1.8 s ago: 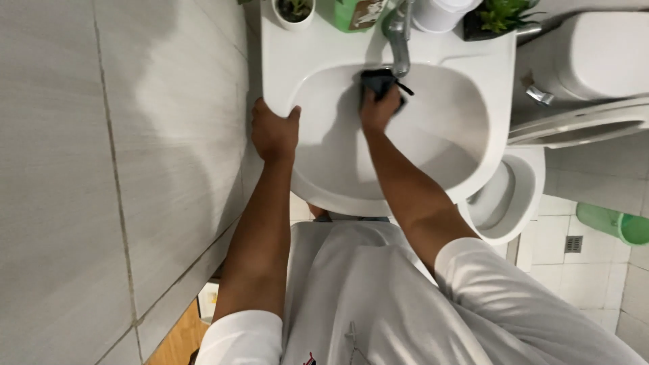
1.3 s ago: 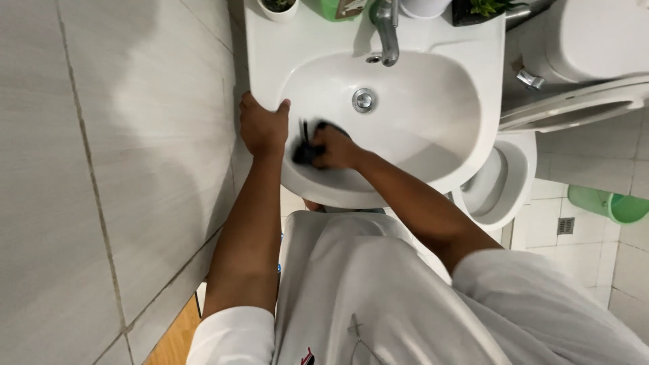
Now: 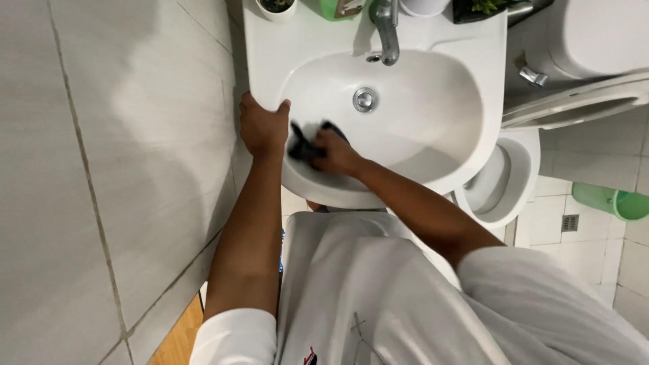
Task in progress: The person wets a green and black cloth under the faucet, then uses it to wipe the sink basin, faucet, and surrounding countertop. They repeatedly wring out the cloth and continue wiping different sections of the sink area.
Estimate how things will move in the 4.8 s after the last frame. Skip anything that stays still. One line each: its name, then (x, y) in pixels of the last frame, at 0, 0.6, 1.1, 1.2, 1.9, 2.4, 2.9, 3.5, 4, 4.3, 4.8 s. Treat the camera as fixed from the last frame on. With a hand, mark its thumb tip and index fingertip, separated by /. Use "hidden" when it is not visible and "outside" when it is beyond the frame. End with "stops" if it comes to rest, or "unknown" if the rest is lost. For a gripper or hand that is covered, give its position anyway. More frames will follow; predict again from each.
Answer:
green and black cloth: (311, 145) (440, 115) (320, 99) (299, 120) (464, 83) (344, 173) (437, 103) (449, 105) (456, 108) (395, 178) (381, 109)
right hand: (311, 156)/(316, 148) (422, 136)/(424, 131) (327, 111)/(331, 99) (302, 133)/(302, 116) (444, 106)/(440, 98) (340, 178)/(343, 178) (444, 95)/(462, 70) (437, 153)/(444, 121) (454, 134)/(448, 111) (388, 188)/(397, 172) (381, 123)/(380, 101)

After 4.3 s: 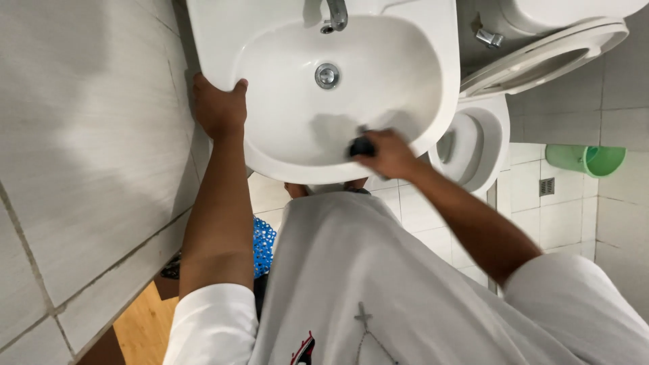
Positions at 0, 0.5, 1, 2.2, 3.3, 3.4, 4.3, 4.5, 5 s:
green and black cloth: (362, 147) (340, 78) (330, 140) (446, 205) (449, 190) (454, 186) (424, 174) (429, 163) (455, 60)
left hand: (242, 82)/(205, 78) (239, 82)/(202, 78) (240, 81)/(204, 78) (243, 83)/(193, 68) (443, 183)/(443, 167) (445, 182)/(436, 169) (408, 178)/(384, 162) (337, 158)/(331, 147) (226, 131)/(199, 132)
right hand: (356, 157)/(363, 141) (342, 93)/(338, 70) (327, 148)/(325, 127) (437, 207)/(443, 197) (437, 195)/(442, 173) (443, 189)/(449, 179) (404, 188)/(413, 169) (402, 169)/(429, 149) (435, 61)/(467, 42)

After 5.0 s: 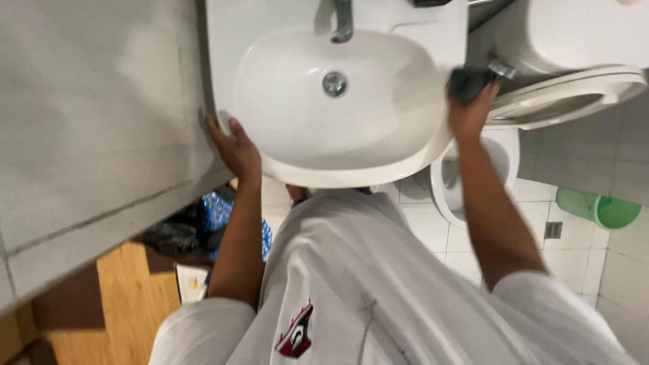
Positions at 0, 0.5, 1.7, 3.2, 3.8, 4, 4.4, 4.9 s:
green and black cloth: (469, 83) (485, 48) (276, 177) (309, 177) (311, 173) (276, 155) (249, 103) (244, 53)
left hand: (231, 116)/(207, 114) (232, 120)/(217, 115) (284, 194)/(260, 150) (272, 185)/(271, 158) (299, 169)/(289, 160) (260, 148)/(258, 134) (273, 93)/(238, 55) (272, 37)/outside
right hand: (450, 82)/(483, 68) (462, 53)/(481, 44) (281, 201)/(290, 145) (338, 172)/(337, 160) (385, 142)/(380, 136) (443, 128)/(475, 110) (439, 120)/(474, 101) (439, 119)/(475, 103)

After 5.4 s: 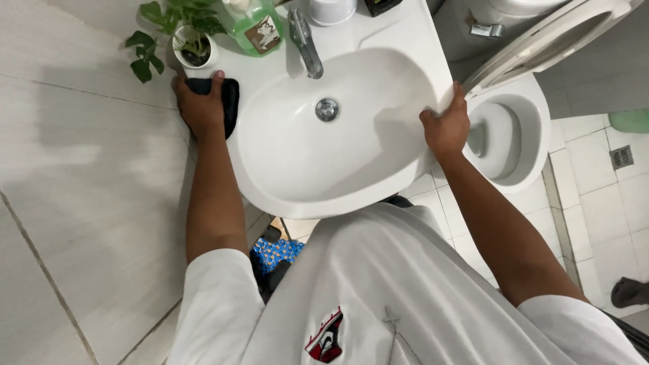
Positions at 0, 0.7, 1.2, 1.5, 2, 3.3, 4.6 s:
green and black cloth: (216, 103) (225, 101) (223, 97) (229, 132) (266, 198) (435, 160) (415, 16)
left hand: (218, 69)/(181, 70) (228, 52)/(176, 50) (240, 61)/(184, 59) (231, 101)/(196, 114) (257, 166)/(243, 176) (448, 159)/(446, 176) (257, 165)/(234, 182)
right hand: (429, 110)/(458, 82) (430, 106)/(460, 79) (430, 107)/(457, 80) (429, 107)/(457, 82) (429, 106)/(459, 82) (442, 164)/(439, 157) (411, 0)/(411, 8)

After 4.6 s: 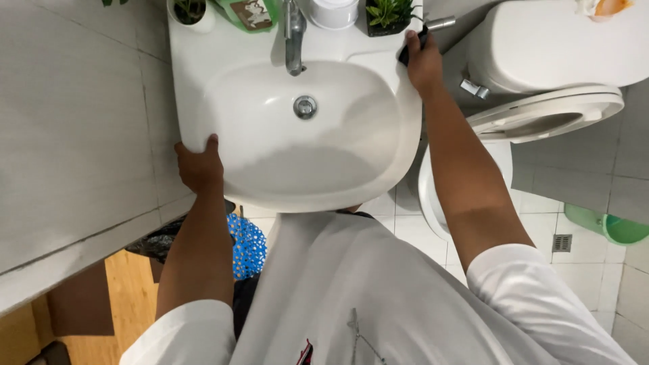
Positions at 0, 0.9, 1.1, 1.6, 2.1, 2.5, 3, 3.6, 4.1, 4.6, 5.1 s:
green and black cloth: (412, 49) (413, 115) (407, 150) (300, 218) (249, 220) (253, 205) (228, 192) (227, 182) (212, 113) (206, 84) (205, 113)
left hand: (214, 136)/(187, 144) (214, 135)/(193, 141) (216, 140)/(189, 141) (213, 143)/(187, 135) (256, 239)/(256, 233) (249, 216)/(236, 199) (205, 182)/(203, 173) (225, 162)/(179, 147) (228, 88)/(168, 56) (218, 51)/(160, 22) (222, 85)/(161, 58)
right hand: (411, 33)/(413, 41) (400, 108)/(410, 102) (385, 137)/(403, 134) (314, 180)/(323, 184) (262, 195)/(251, 198) (253, 201)/(255, 202) (237, 224)/(246, 211) (383, 143)/(424, 133) (391, 144)/(425, 136) (389, 145)/(421, 138) (387, 145)/(413, 137)

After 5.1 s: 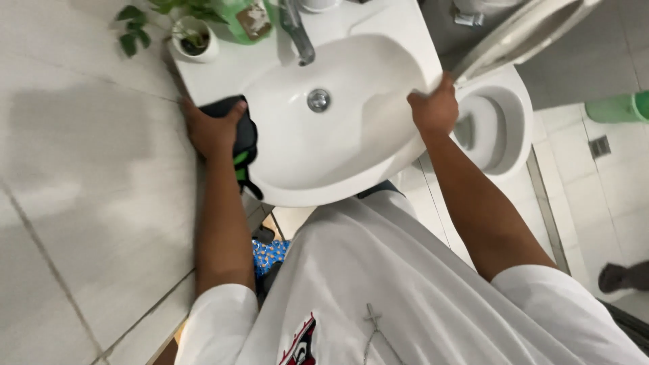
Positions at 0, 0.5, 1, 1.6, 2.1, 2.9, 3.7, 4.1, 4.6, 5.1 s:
green and black cloth: (233, 135) (254, 171) (293, 191) (390, 171) (411, 150) (404, 148) (360, 97) (326, 106) (324, 168) (412, 131)
left hand: (240, 101)/(178, 98) (252, 147)/(205, 146) (277, 169)/(263, 182) (368, 160)/(354, 187) (446, 186)/(418, 189) (371, 144)/(350, 127) (247, 150)/(205, 143) (246, 148)/(207, 143) (247, 145)/(206, 141) (249, 144)/(211, 137)
right hand: (415, 94)/(436, 77) (414, 93)/(438, 77) (421, 95)/(448, 80) (406, 186)/(403, 167) (429, 157)/(419, 139) (387, 173)/(387, 141) (337, 117)/(343, 87) (305, 122)/(303, 98) (314, 181)/(316, 178) (386, 148)/(396, 135)

